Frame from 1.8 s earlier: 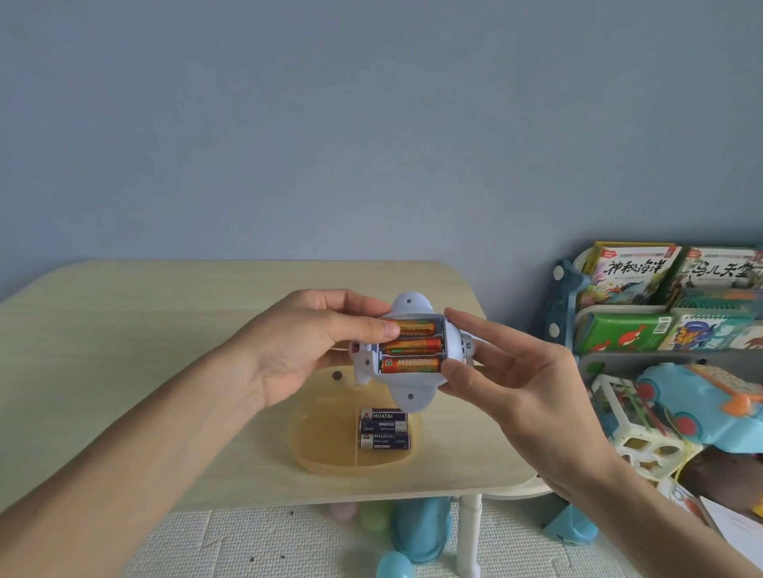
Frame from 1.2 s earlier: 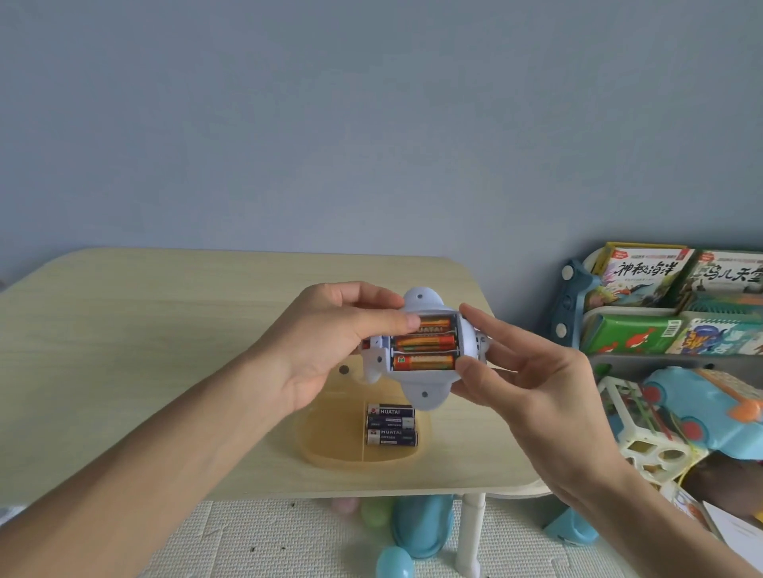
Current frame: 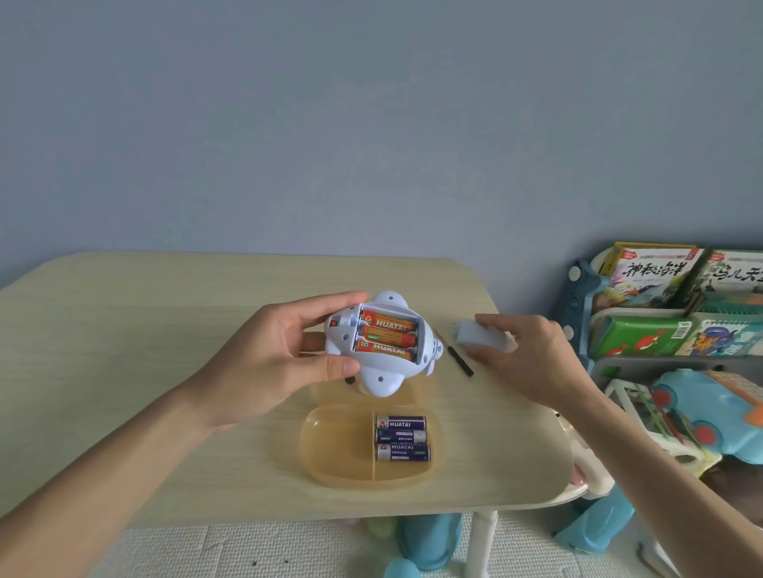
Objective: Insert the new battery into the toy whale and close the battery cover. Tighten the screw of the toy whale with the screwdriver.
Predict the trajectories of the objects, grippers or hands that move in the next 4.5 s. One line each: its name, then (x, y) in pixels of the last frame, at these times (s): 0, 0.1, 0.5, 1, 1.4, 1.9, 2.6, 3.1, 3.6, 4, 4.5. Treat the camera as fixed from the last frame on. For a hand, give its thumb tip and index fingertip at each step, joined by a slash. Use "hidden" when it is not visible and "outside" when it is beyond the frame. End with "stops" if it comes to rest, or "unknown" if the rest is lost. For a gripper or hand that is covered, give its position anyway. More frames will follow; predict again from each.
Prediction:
light blue toy whale: (384, 342) (386, 342) (413, 348) (410, 359) (414, 349) (420, 351) (383, 336) (392, 354) (403, 358) stops
light blue battery cover: (480, 336) (484, 323) (420, 313) (421, 341) (426, 334) (426, 341) (394, 326) (404, 343) (417, 351) stops
small black screwdriver: (455, 355) (455, 355) (455, 355) (455, 355) (455, 355) (455, 355) (455, 355) (463, 342) (456, 334) (440, 343) (435, 340)
left hand: (350, 368)/(362, 295) (354, 371)/(366, 296) (389, 378)/(402, 313) (381, 388)/(394, 307) (374, 312)/(394, 306) (381, 334)/(391, 310) (368, 364)/(374, 286) (374, 384)/(382, 304) (386, 391)/(394, 308) (388, 395)/(393, 310) (391, 388)/(403, 304)
right hand: (470, 346)/(478, 317) (474, 340)/(484, 304) (414, 359)/(417, 275) (408, 379)/(413, 307) (419, 381)/(428, 302) (422, 384)/(428, 309) (464, 359)/(472, 322) (481, 349)/(473, 351) (491, 337)/(478, 323) (471, 346)/(460, 334) (448, 331)/(468, 344)

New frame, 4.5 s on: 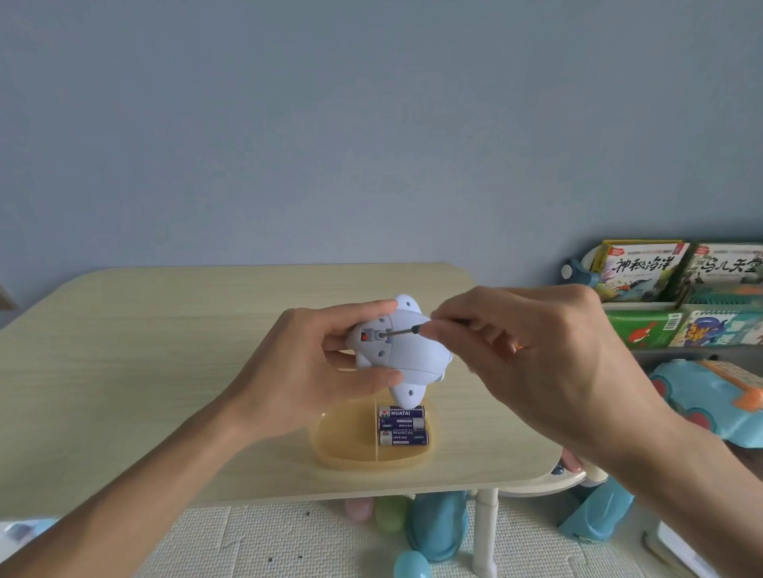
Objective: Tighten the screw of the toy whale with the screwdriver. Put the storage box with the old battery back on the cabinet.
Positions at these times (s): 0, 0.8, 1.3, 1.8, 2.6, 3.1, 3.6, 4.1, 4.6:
light blue toy whale: (401, 350) (394, 342) (388, 340) (392, 340) (393, 340) (285, 305) (276, 326) stops
light blue battery cover: (416, 346) (409, 336) (402, 334) (407, 334) (408, 334) (291, 297) (282, 320) stops
small black screwdriver: (423, 329) (424, 323) (414, 322) (419, 315) (415, 319) (456, 296) (457, 337) (449, 359) hidden
left hand: (390, 377)/(398, 301) (383, 373)/(384, 295) (378, 371)/(380, 293) (383, 370)/(384, 295) (380, 372)/(383, 293) (262, 321)/(271, 276) (254, 338)/(265, 298) (263, 335)/(267, 295) (315, 365)/(320, 361)
right hand: (434, 320)/(454, 333) (434, 298)/(468, 342) (446, 308)/(446, 334) (452, 308)/(441, 313) (441, 301)/(452, 334) (480, 287)/(476, 317) (473, 331)/(471, 346) (463, 359)/(458, 354) (426, 355)/(427, 369)

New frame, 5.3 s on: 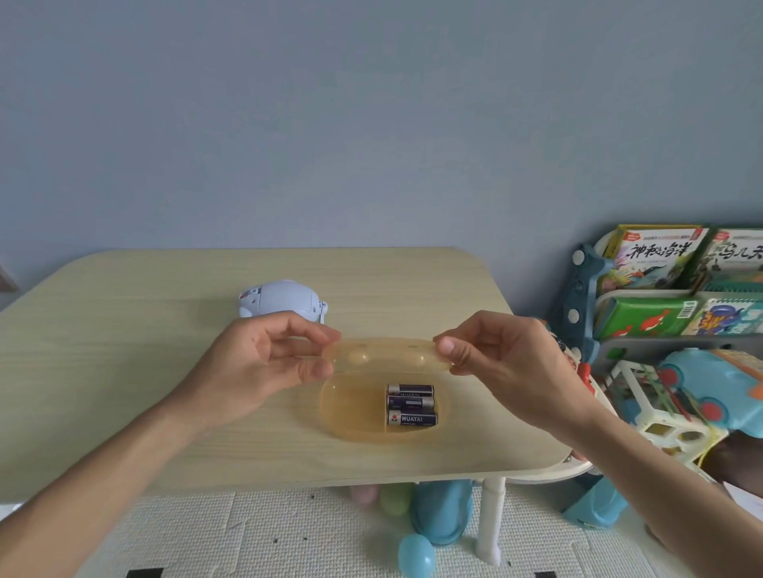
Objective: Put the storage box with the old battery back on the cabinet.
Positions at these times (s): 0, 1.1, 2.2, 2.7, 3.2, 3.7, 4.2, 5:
small black screwdriver: hidden (453, 343) outside hidden hidden hidden hidden hidden
left hand: (323, 368)/(323, 350) (385, 450)/(383, 354) (343, 72)/outside unknown
right hand: (442, 341)/(447, 350) (468, 347)/(462, 328) outside unknown

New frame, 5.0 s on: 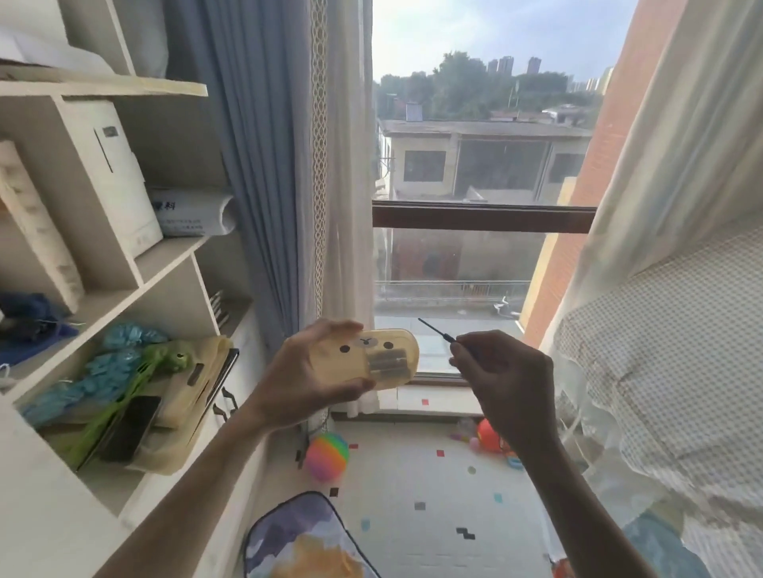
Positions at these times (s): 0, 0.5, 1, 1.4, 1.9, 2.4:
small black screwdriver: (447, 337) (395, 228) (288, 187) (207, 199) (169, 246) (177, 246)
translucent yellow bear storage box: (365, 360) (354, 236) (265, 205) (177, 229) (155, 253) (163, 247)
left hand: (371, 382)/(361, 324) (361, 243)/(347, 223) (273, 210)/(255, 196) (193, 235)/(161, 220) (170, 258)/(137, 248) (171, 248)/(133, 234)
right hand: (457, 351)/(456, 349) (401, 236)/(400, 233) (294, 193)/(293, 187) (211, 204)/(206, 200) (177, 246)/(178, 250) (179, 244)/(176, 248)

